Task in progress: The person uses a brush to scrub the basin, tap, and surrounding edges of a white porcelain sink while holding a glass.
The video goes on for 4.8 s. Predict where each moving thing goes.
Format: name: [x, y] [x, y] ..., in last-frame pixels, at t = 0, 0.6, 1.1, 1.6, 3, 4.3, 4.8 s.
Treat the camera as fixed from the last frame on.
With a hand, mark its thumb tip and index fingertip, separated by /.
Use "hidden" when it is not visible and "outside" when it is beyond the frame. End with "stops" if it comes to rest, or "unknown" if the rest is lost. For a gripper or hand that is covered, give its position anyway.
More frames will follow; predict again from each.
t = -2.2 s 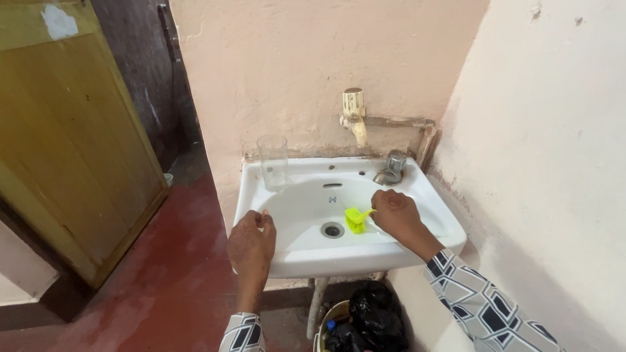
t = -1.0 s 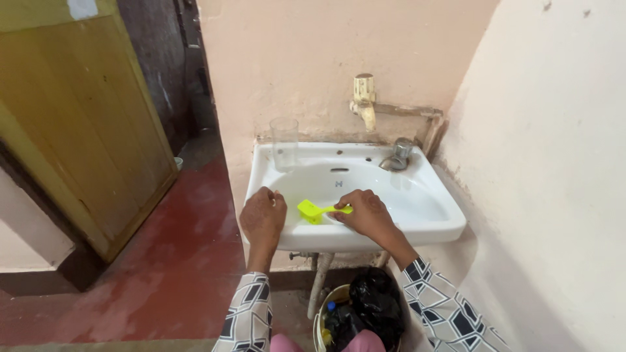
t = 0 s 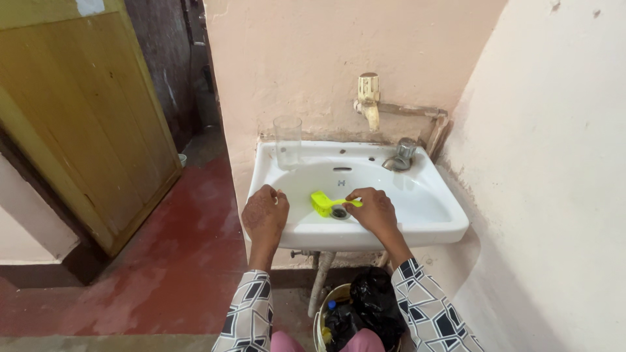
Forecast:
neon yellow scrub brush: [331, 203] [347, 201] [352, 200] [349, 201] [355, 155] [357, 152] [335, 153]
right hand: [344, 206]/[350, 202] [356, 198]/[363, 198] [360, 199]/[365, 197] [355, 201]/[359, 203] [357, 184]/[362, 168] [362, 174]/[367, 160] [342, 182]/[348, 161]

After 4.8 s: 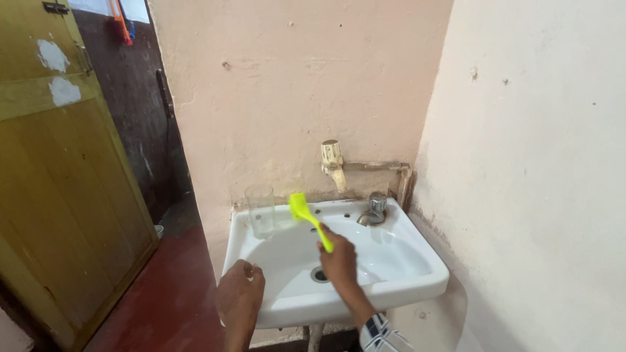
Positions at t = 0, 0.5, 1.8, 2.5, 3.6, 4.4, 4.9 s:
neon yellow scrub brush: [309, 217] [335, 214] [340, 228] [313, 235] [304, 240] [354, 213] [317, 215]
right hand: [319, 245]/[323, 223] [344, 235]/[347, 225] [344, 250]/[348, 238] [325, 267]/[323, 240] [321, 271]/[318, 249] [354, 243]/[363, 224] [324, 252]/[325, 227]

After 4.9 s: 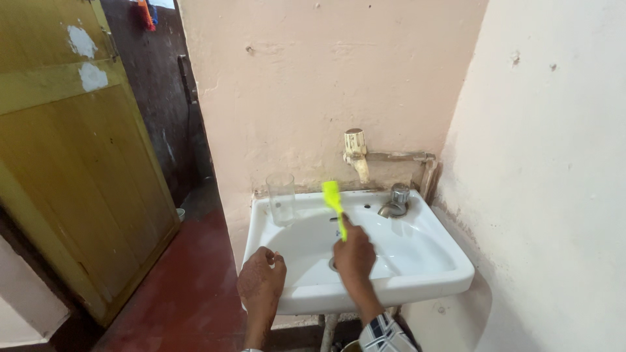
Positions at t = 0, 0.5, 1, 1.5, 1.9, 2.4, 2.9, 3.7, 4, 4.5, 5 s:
neon yellow scrub brush: [336, 204] [354, 204] [330, 203] [340, 204] [363, 200] [338, 206] [361, 203] [367, 201] [321, 205] [367, 205] [373, 207]
left hand: [277, 255]/[271, 260] [278, 258]/[270, 262] [278, 257]/[271, 261] [277, 257]/[271, 261] [275, 259]/[271, 259] [277, 258]/[271, 259] [277, 257]/[271, 259] [277, 256]/[270, 258] [276, 256]/[269, 258] [296, 254]/[286, 253] [304, 243]/[302, 243]
right hand: [343, 242]/[345, 216] [368, 242]/[365, 217] [346, 237]/[345, 212] [347, 230]/[350, 215] [369, 223]/[375, 212] [340, 232]/[346, 219] [363, 229]/[375, 213] [374, 219]/[380, 212] [328, 229]/[333, 216] [374, 231]/[379, 218] [382, 234]/[388, 220]

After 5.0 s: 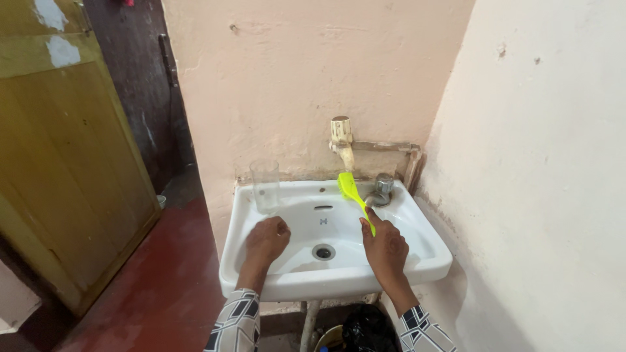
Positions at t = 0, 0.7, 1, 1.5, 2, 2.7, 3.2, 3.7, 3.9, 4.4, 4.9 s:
neon yellow scrub brush: [355, 196] [364, 215] [390, 229] [402, 208] [423, 223] [421, 223] [411, 210] [427, 209] [418, 203] [408, 184] [432, 221]
right hand: [363, 222]/[369, 209] [377, 239]/[380, 226] [404, 254]/[406, 240] [416, 216]/[422, 210] [441, 227]/[446, 222] [439, 232]/[443, 223] [433, 221]/[436, 214] [443, 224]/[447, 216] [433, 216]/[438, 209] [423, 193]/[427, 188] [453, 248]/[457, 237]

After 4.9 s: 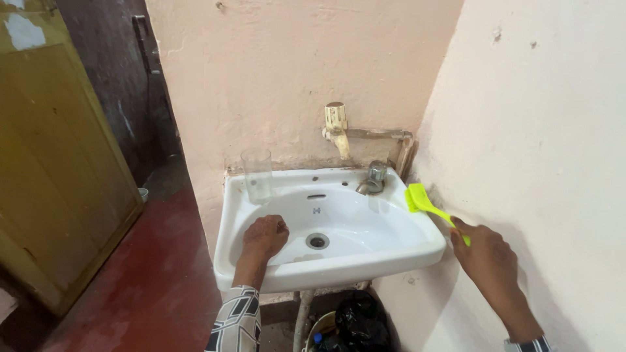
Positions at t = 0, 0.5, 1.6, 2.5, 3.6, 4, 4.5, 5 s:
neon yellow scrub brush: [429, 207] [444, 220] [414, 188] [448, 241] [435, 231] [426, 223] [363, 229] [397, 232]
right hand: [452, 233]/[454, 222] [470, 236]/[470, 227] [436, 195]/[435, 185] [487, 271]/[487, 255] [464, 229]/[462, 221] [446, 233]/[448, 219] [394, 226]/[385, 231] [412, 215]/[411, 212]

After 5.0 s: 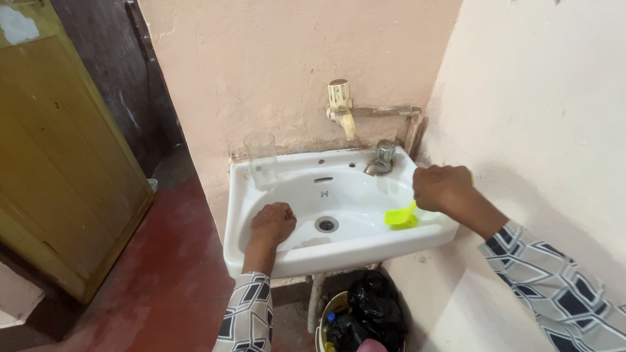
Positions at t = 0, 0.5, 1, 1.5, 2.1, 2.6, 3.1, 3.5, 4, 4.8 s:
neon yellow scrub brush: [407, 212] [372, 208] [306, 222] [345, 231] [403, 208] [352, 210] [354, 202] [341, 213] [320, 216] [312, 222]
left hand: [290, 219]/[291, 220] [293, 212]/[290, 216] [286, 192]/[282, 202] [287, 196]/[283, 202] [286, 198]/[283, 203] [286, 196]/[283, 205] [285, 192]/[282, 206] [286, 192]/[283, 205] [289, 192]/[284, 204] [286, 189]/[283, 200]
right hand: [422, 194]/[421, 191] [385, 203]/[388, 196] [323, 221]/[325, 215] [366, 209]/[368, 211] [409, 184]/[420, 181] [346, 194]/[346, 185] [319, 198]/[316, 192] [330, 192]/[326, 189] [341, 224]/[341, 212] [336, 224]/[335, 220]

